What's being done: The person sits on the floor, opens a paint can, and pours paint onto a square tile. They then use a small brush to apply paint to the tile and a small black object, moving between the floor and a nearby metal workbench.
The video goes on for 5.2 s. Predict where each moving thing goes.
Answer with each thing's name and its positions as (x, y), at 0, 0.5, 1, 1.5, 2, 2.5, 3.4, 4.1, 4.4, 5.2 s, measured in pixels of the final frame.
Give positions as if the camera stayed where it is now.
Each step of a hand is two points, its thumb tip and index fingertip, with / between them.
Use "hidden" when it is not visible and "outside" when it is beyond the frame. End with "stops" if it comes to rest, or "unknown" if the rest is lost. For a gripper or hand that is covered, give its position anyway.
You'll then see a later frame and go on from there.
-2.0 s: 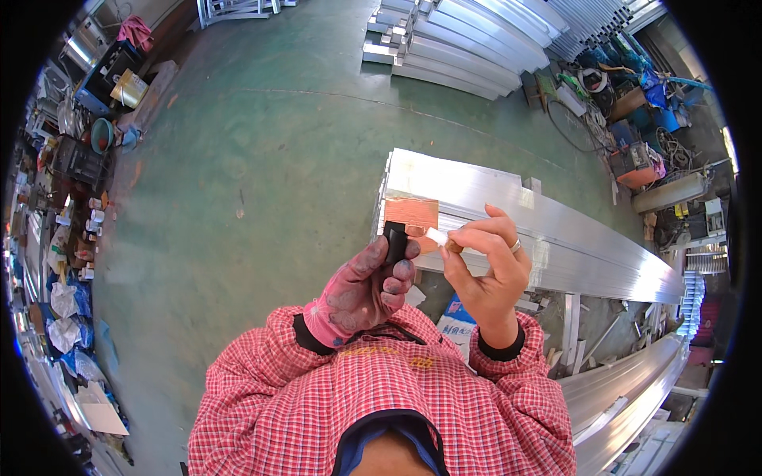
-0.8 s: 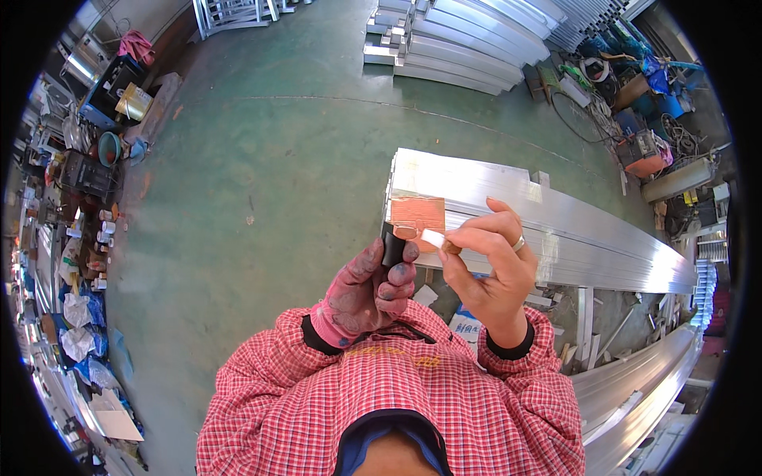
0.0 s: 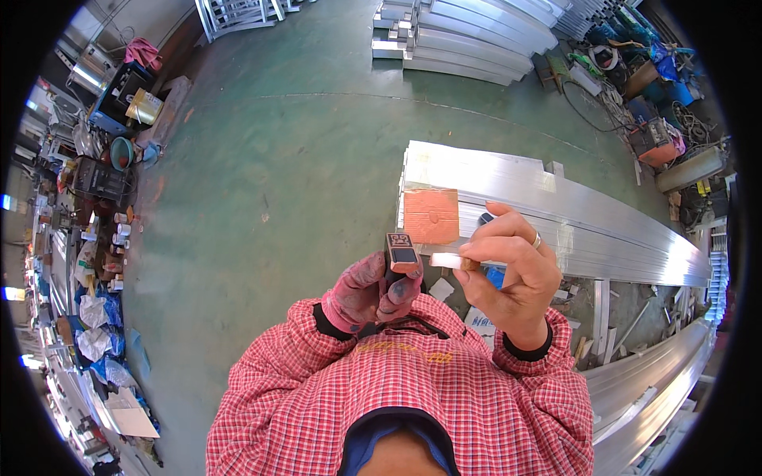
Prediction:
black L-shaped decorative fitting: (400, 257) (400, 263) (378, 225) (400, 216) (414, 220) (413, 220) (413, 223) (414, 223) (414, 223) (386, 252)
small white-tipped brush: (452, 261) (436, 276) (465, 223) (433, 194) (445, 210) (438, 209) (441, 213) (442, 217) (445, 215) (448, 229)
left hand: (376, 257)/(409, 270) (364, 260)/(406, 277) (359, 223)/(391, 233) (381, 216)/(413, 225) (397, 218)/(417, 233) (399, 220)/(416, 235) (399, 218)/(417, 238) (398, 218)/(419, 238) (397, 220)/(419, 240) (370, 251)/(393, 255)
right hand: (457, 267)/(464, 254) (445, 283)/(450, 271) (467, 234)/(478, 222) (442, 200)/(446, 191) (456, 216)/(455, 204) (452, 217)/(450, 205) (454, 220)/(451, 210) (457, 223)/(452, 216) (460, 222)/(456, 214) (448, 231)/(451, 228)

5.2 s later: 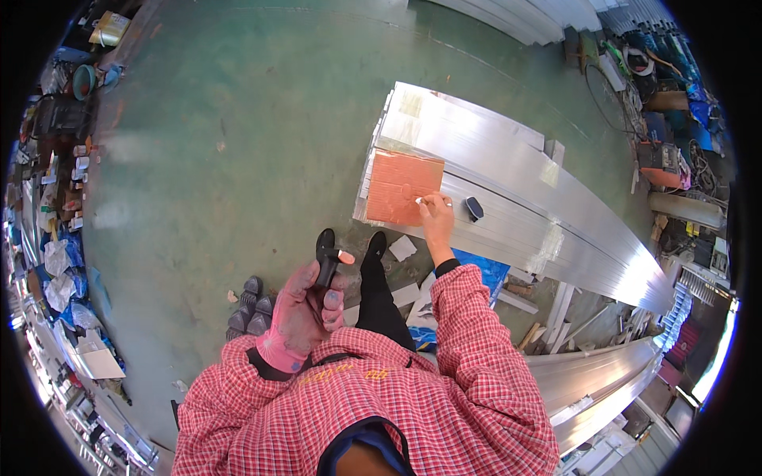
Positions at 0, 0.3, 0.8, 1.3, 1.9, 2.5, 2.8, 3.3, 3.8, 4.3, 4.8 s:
black L-shaped decorative fitting: (330, 264) (340, 257) (344, 251) (340, 259) (345, 305) (330, 327) (332, 329) (331, 324) (336, 323) (304, 336) (323, 341)
small white-tipped brush: (420, 201) (416, 198) (417, 201) (446, 218) (408, 345) (376, 378) (362, 382) (373, 379) (372, 371) (428, 405) (393, 389)
left hand: (308, 262)/(339, 269) (320, 253)/(350, 262) (324, 246)/(354, 261) (313, 256)/(355, 269) (310, 302)/(361, 316) (298, 323)/(347, 337) (298, 325)/(348, 335) (297, 319)/(351, 330) (304, 309)/(349, 342) (271, 371)/(326, 328) (290, 386)/(325, 320)
right hand: (420, 203)/(425, 201) (417, 202)/(421, 198) (417, 204)/(421, 200) (443, 231)/(452, 217) (420, 345)/(425, 361) (395, 371)/(393, 396) (384, 371)/(383, 398) (396, 369)/(395, 394) (402, 360)/(397, 384) (434, 394)/(448, 421) (406, 383)/(412, 403)

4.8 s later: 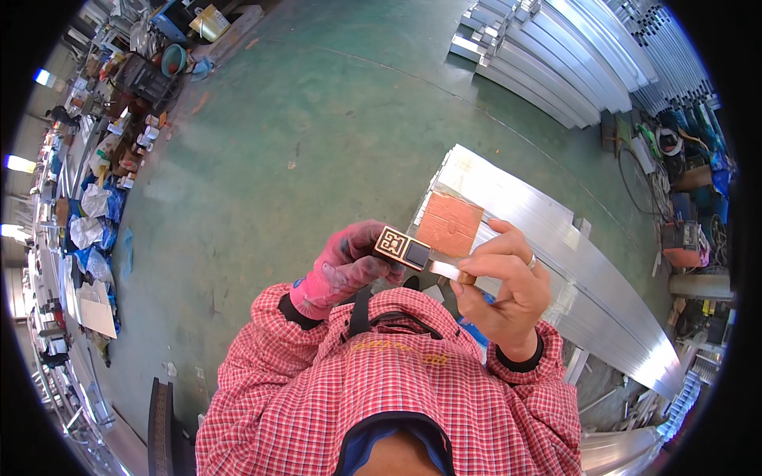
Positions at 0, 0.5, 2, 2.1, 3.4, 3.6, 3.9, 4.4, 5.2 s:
black L-shaped decorative fitting: (401, 248) (401, 253) (397, 271) (397, 271) (396, 264) (395, 264) (395, 262) (387, 229) (400, 228)
small white-tipped brush: (449, 271) (448, 274) (451, 278) (451, 278) (439, 290) (433, 292) (436, 287) (445, 259) (433, 234)
left hand: (372, 267)/(400, 245) (368, 272)/(400, 241) (365, 292)/(398, 252) (364, 292)/(398, 252) (365, 284)/(391, 247) (366, 284)/(393, 247) (365, 283)/(394, 248) (360, 235)/(403, 236) (375, 232)/(413, 238)
right hand: (455, 280)/(464, 270) (453, 280)/(462, 273) (456, 284)/(466, 277) (456, 285)/(465, 278) (444, 298)/(452, 293) (442, 299)/(450, 295) (443, 295)/(451, 290) (451, 266)/(460, 261) (440, 244)/(448, 238)

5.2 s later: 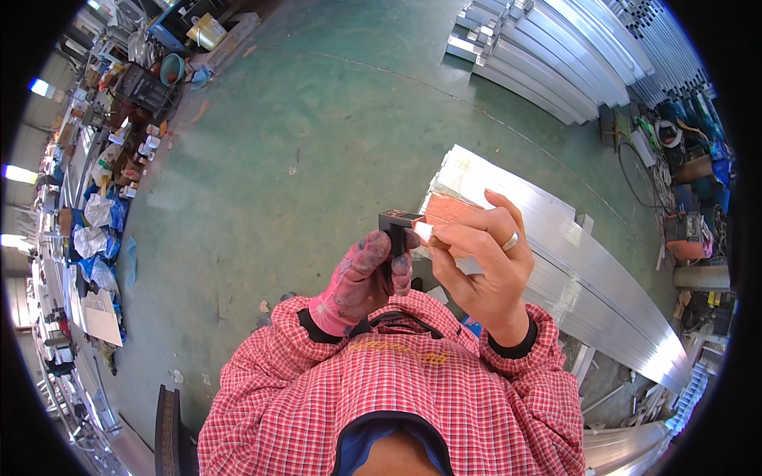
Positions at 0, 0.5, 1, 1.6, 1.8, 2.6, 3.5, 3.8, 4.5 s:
black L-shaped decorative fitting: (396, 228) (389, 220) (384, 213) (385, 231) (392, 235) (396, 236) (435, 234) stops
small white-tipped brush: (427, 233) (445, 223) (448, 199) (473, 233) (462, 241) (457, 241) (474, 224) stops
left hand: (371, 233)/(410, 238) (366, 221)/(406, 231) (369, 215)/(393, 225) (372, 233)/(393, 236) (379, 237)/(399, 241) (382, 237)/(402, 244) (420, 226)/(428, 255) (414, 231)/(426, 260) (416, 228)/(432, 255)
right hand: (435, 243)/(442, 236) (450, 231)/(457, 226) (455, 207)/(461, 201) (472, 236)/(476, 234) (463, 244)/(466, 242) (457, 244)/(460, 241) (476, 237)/(483, 222) (468, 242)/(478, 228) (471, 237)/(482, 224)

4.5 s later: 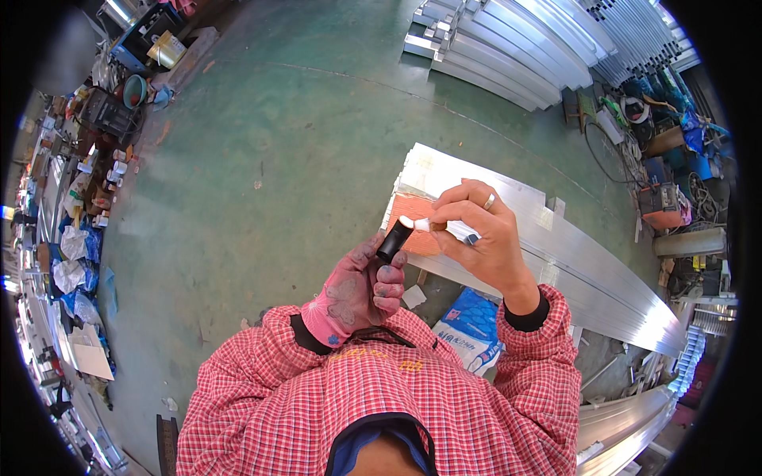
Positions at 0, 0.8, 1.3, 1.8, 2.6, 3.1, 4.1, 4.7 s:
black L-shaped decorative fitting: (395, 239) (403, 236) (410, 237) (410, 239) (390, 260) (388, 262) (385, 263) (376, 264)
small white-tipped brush: (427, 225) (437, 220) (436, 223) (439, 223) (426, 260) (416, 261) (421, 265) (422, 265)
left hand: (377, 234)/(394, 259) (385, 229)/(404, 258) (390, 230)/(411, 255) (390, 232)/(413, 251) (366, 250)/(396, 271) (367, 256)/(398, 270) (360, 255)/(395, 269) (356, 254)/(374, 293)
right hand: (432, 238)/(441, 224) (448, 227)/(448, 219) (446, 233)/(449, 220) (452, 229)/(450, 220) (433, 269)/(442, 260) (424, 268)/(429, 261) (429, 274)/(435, 265) (428, 273)/(438, 264)

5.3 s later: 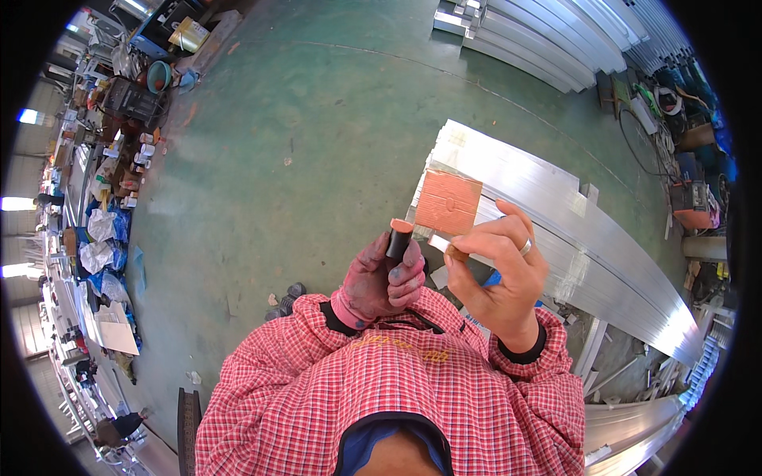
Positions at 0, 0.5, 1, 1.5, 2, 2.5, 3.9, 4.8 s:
black L-shaped decorative fitting: (399, 240) (401, 232) (398, 231) (403, 229) (414, 217) (433, 214) (521, 247) (520, 248)
small white-tipped brush: (443, 245) (439, 228) (449, 237) (438, 248) (510, 227) (525, 241) (510, 317) (500, 322)
left hand: (379, 231)/(401, 264) (380, 227)/(409, 251) (376, 240)/(408, 232) (383, 244)/(403, 233) (412, 236)/(407, 216) (434, 228)/(427, 218) (522, 243)/(512, 244) (521, 243)/(512, 239)
right hand: (453, 254)/(461, 247) (449, 235)/(455, 230) (457, 243)/(463, 236) (449, 257)/(454, 246) (513, 235)/(522, 228) (526, 249)/(535, 243) (511, 320)/(512, 321) (499, 326)/(502, 326)

